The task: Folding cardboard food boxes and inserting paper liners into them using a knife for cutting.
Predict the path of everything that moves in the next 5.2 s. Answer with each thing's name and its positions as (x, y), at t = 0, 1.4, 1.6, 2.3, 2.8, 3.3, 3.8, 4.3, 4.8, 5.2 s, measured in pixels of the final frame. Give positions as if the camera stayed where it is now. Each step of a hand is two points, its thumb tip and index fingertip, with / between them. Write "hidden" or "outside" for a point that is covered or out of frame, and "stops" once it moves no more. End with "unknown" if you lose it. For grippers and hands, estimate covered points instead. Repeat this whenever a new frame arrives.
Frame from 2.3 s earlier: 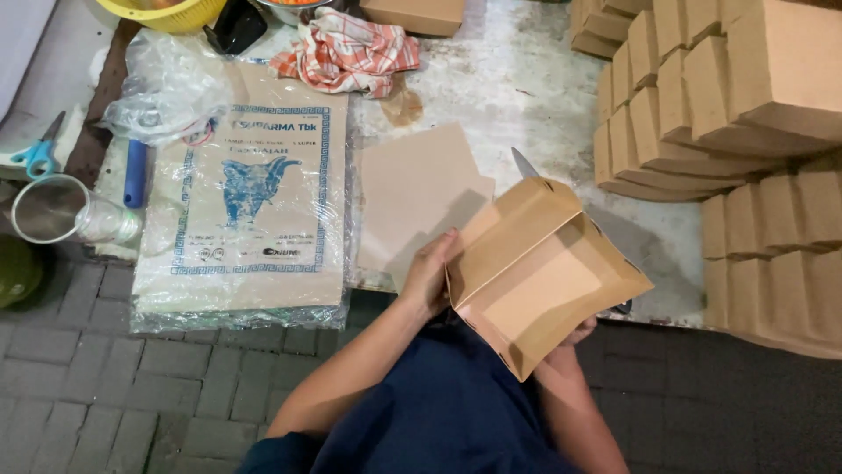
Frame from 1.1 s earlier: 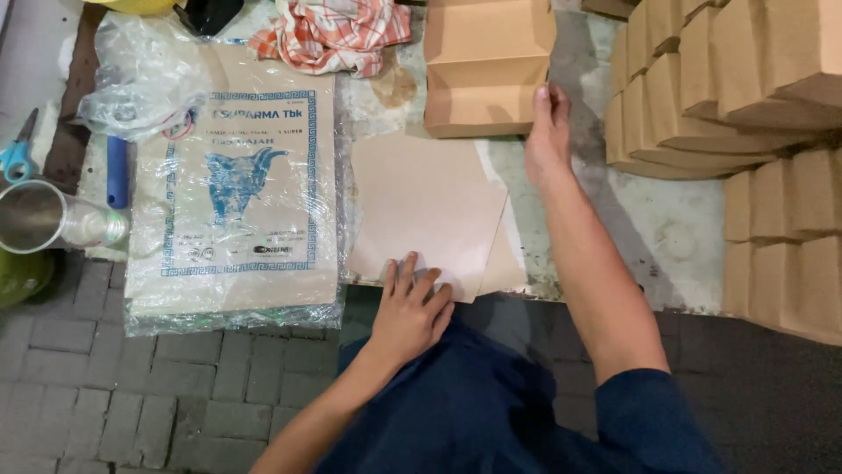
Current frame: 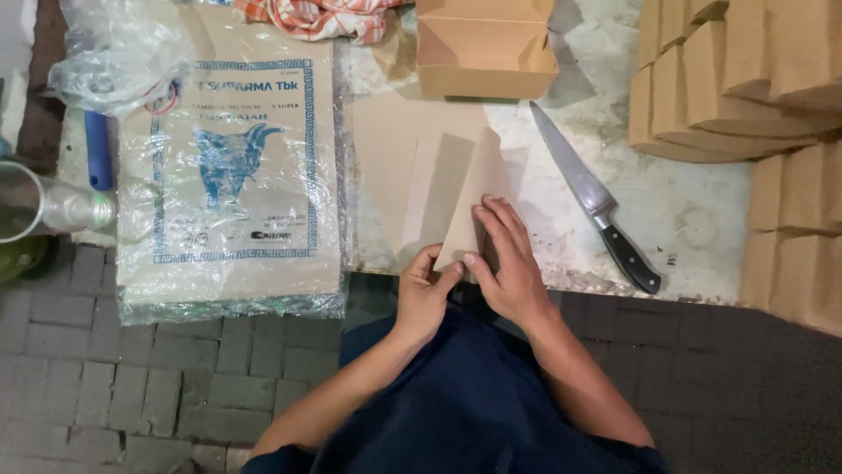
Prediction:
brown paper liner: (460, 204) (442, 212) (441, 212) (441, 213) (439, 215) (440, 216) stops
left hand: (461, 264)/(459, 251) (398, 247)/(409, 234) (401, 249)/(409, 236) (423, 235)/(430, 168) (420, 234)/(431, 166) (423, 221)/(462, 160) (421, 199)/(472, 154) (427, 189)/(474, 152) (414, 241)/(468, 151) (435, 285)/(455, 217)
right hand: (468, 250)/(478, 207) (421, 253)/(428, 208) (422, 254)/(427, 209) (424, 255)/(429, 207) (483, 183)/(473, 163) (471, 209)/(473, 185) (471, 249)/(470, 221) (471, 245)/(477, 203) (570, 283)/(578, 261) (603, 247)/(615, 216)

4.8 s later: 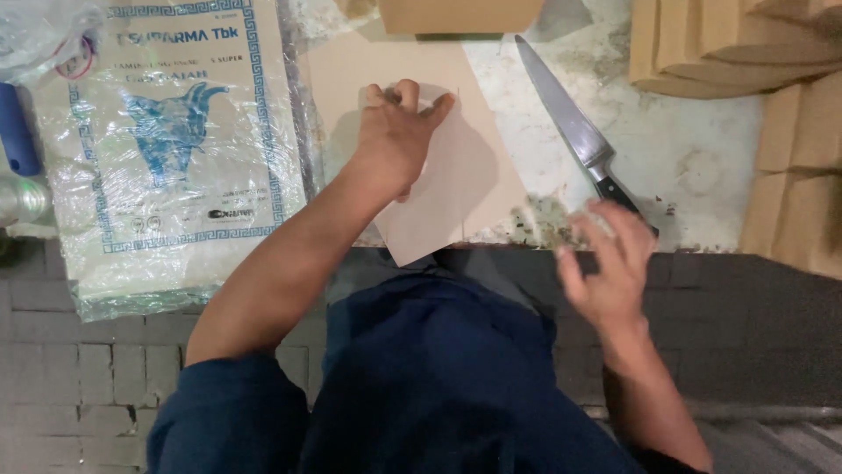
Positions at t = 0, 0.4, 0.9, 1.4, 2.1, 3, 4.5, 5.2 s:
black-handled kitchen knife: (589, 145) (590, 154) (547, 323) (545, 310) (501, 248) (525, 254) (545, 254) (524, 192)
brown paper liner: (424, 178) (424, 173) (430, 176) (448, 187) (446, 179) (455, 184) stops
left hand: (393, 205)/(447, 97) (419, 254)/(435, 177) (443, 251)/(449, 187) (476, 282)/(475, 203) (509, 222)/(494, 155) (508, 232)/(497, 166) (477, 179)/(484, 142) (488, 190)/(490, 133)
right hand: (565, 244)/(573, 219) (600, 198)/(614, 162) (559, 367)/(559, 343) (556, 354)/(552, 333) (497, 287)/(490, 256) (519, 304)/(514, 273) (545, 303)/(535, 278) (517, 250)/(515, 214)

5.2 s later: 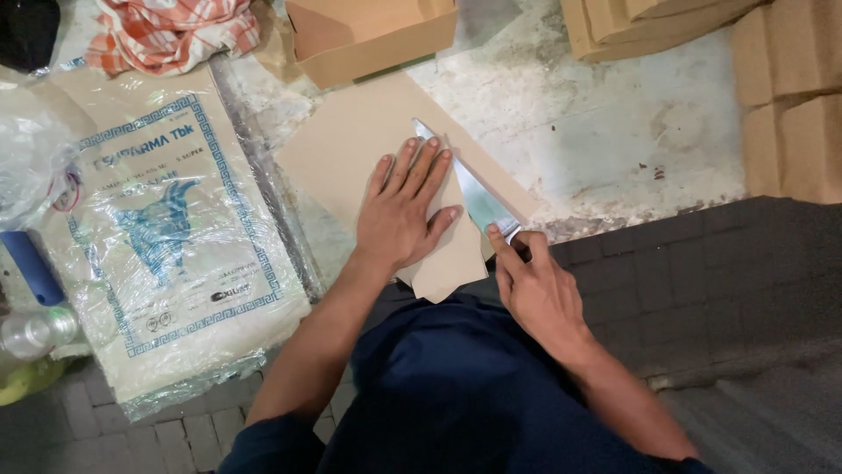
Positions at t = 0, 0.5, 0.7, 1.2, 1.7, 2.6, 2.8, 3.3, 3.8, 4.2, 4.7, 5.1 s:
kraft cardboard food box: (372, 34) (372, 34) (372, 34) (372, 34) (372, 34) (390, 209) (401, 199) (380, 198) (388, 205) (391, 204) (384, 212) (382, 210)
black-handled kitchen knife: (484, 211) (565, 194) (571, 185) (573, 133) (572, 138) (570, 149) stops
brown paper liner: (428, 213) (429, 215) (426, 217) (415, 213) (290, 302) (311, 285) (355, 269) (382, 301) (420, 258) (432, 240) (425, 244) (424, 241)
left hand: (458, 209)/(447, 154) (456, 211)/(442, 152) (450, 209)/(427, 155) (409, 197)/(385, 127) (210, 345)/(215, 334) (291, 287)/(295, 288) (326, 268)/(327, 278) (369, 320)/(368, 323) (368, 294)/(357, 261) (373, 261)/(333, 241) (393, 275)/(383, 261) (421, 289)/(400, 291)
right hand: (502, 261)/(490, 227) (567, 252)/(567, 219) (577, 239)/(574, 212) (581, 174)/(579, 147) (444, 90)/(444, 12) (487, 255)/(477, 244) (493, 258)/(493, 217) (477, 239)/(457, 199) (496, 227)/(503, 209) (506, 213)/(514, 208) (498, 218)/(507, 215) (494, 229)/(464, 205)

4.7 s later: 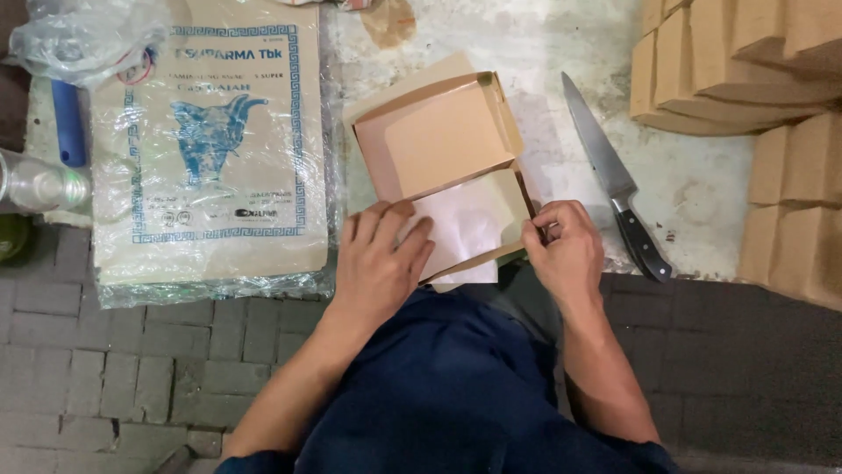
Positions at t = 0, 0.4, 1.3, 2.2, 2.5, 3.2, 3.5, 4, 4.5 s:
kraft cardboard food box: (445, 178) (443, 176) (440, 182) (444, 179) (452, 170) (482, 202) (483, 186) (481, 183) (527, 187)
left hand: (431, 238)/(430, 221) (446, 265)/(424, 261) (424, 243)/(414, 241) (416, 243)/(411, 227) (382, 145)/(331, 120) (432, 266)/(438, 188) (448, 257)/(434, 190) (457, 265)/(436, 199) (500, 273)/(479, 200)
right hand: (530, 226)/(540, 225) (530, 230)/(510, 201) (521, 236)/(505, 186) (521, 230)/(504, 178) (519, 226)/(544, 176) (513, 203)/(544, 180) (456, 260)/(469, 218) (455, 244)/(463, 222) (507, 306)/(539, 201)

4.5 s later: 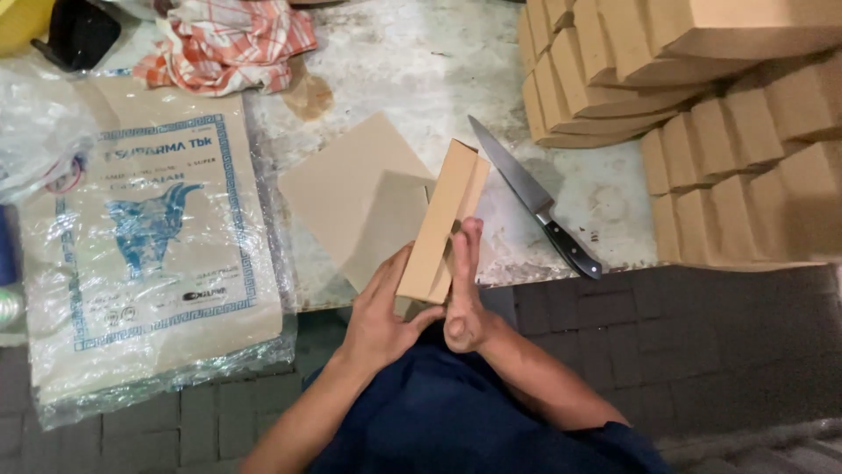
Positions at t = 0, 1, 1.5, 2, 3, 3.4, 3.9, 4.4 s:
kraft cardboard food box: hidden outside outside outside (439, 136) (447, 233) (415, 266) (298, 232)
brown paper liner: hidden (413, 260) (387, 261) (405, 210) (422, 191) (422, 191) (422, 191) (421, 235)
large brown paper sheet: (371, 211) (371, 211) (364, 227) stops
right hand: (454, 333)/(462, 233) (450, 313)/(439, 280) (454, 288)/(439, 286) (468, 254)/(451, 247) (482, 247)/(519, 152) (478, 252)/(507, 171) (462, 270)/(468, 226) (441, 270)/(440, 254)

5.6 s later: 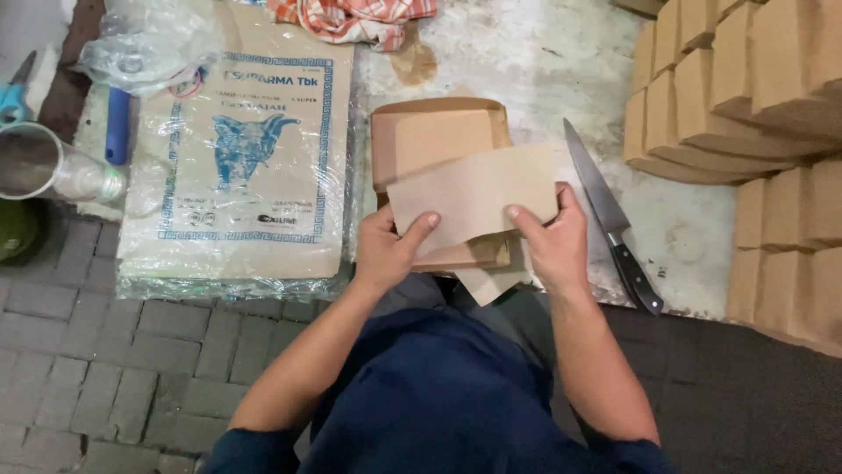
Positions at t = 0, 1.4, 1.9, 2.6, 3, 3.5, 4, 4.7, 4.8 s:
kraft cardboard food box: (442, 178) (447, 183) (446, 189) (440, 190) (434, 190) (432, 193) (420, 193) (432, 192) (432, 192)
brown paper liner: (474, 195) (441, 200) (447, 214) (433, 223) stops
left hand: (432, 218)/(427, 209) (390, 246)/(392, 238) (385, 237)/(395, 241) (409, 281)/(395, 276) (413, 276)/(412, 258) (417, 276)/(406, 257) (416, 268)/(386, 239) (395, 246)/(395, 234) (399, 242)/(399, 227)
right hand: (514, 210)/(539, 191) (516, 218)/(484, 214) (528, 246)/(489, 226) (522, 260)/(484, 232) (513, 271)/(487, 251) (513, 265)/(481, 245) (517, 269)/(487, 243) (505, 273)/(497, 258) (500, 276)/(503, 258)

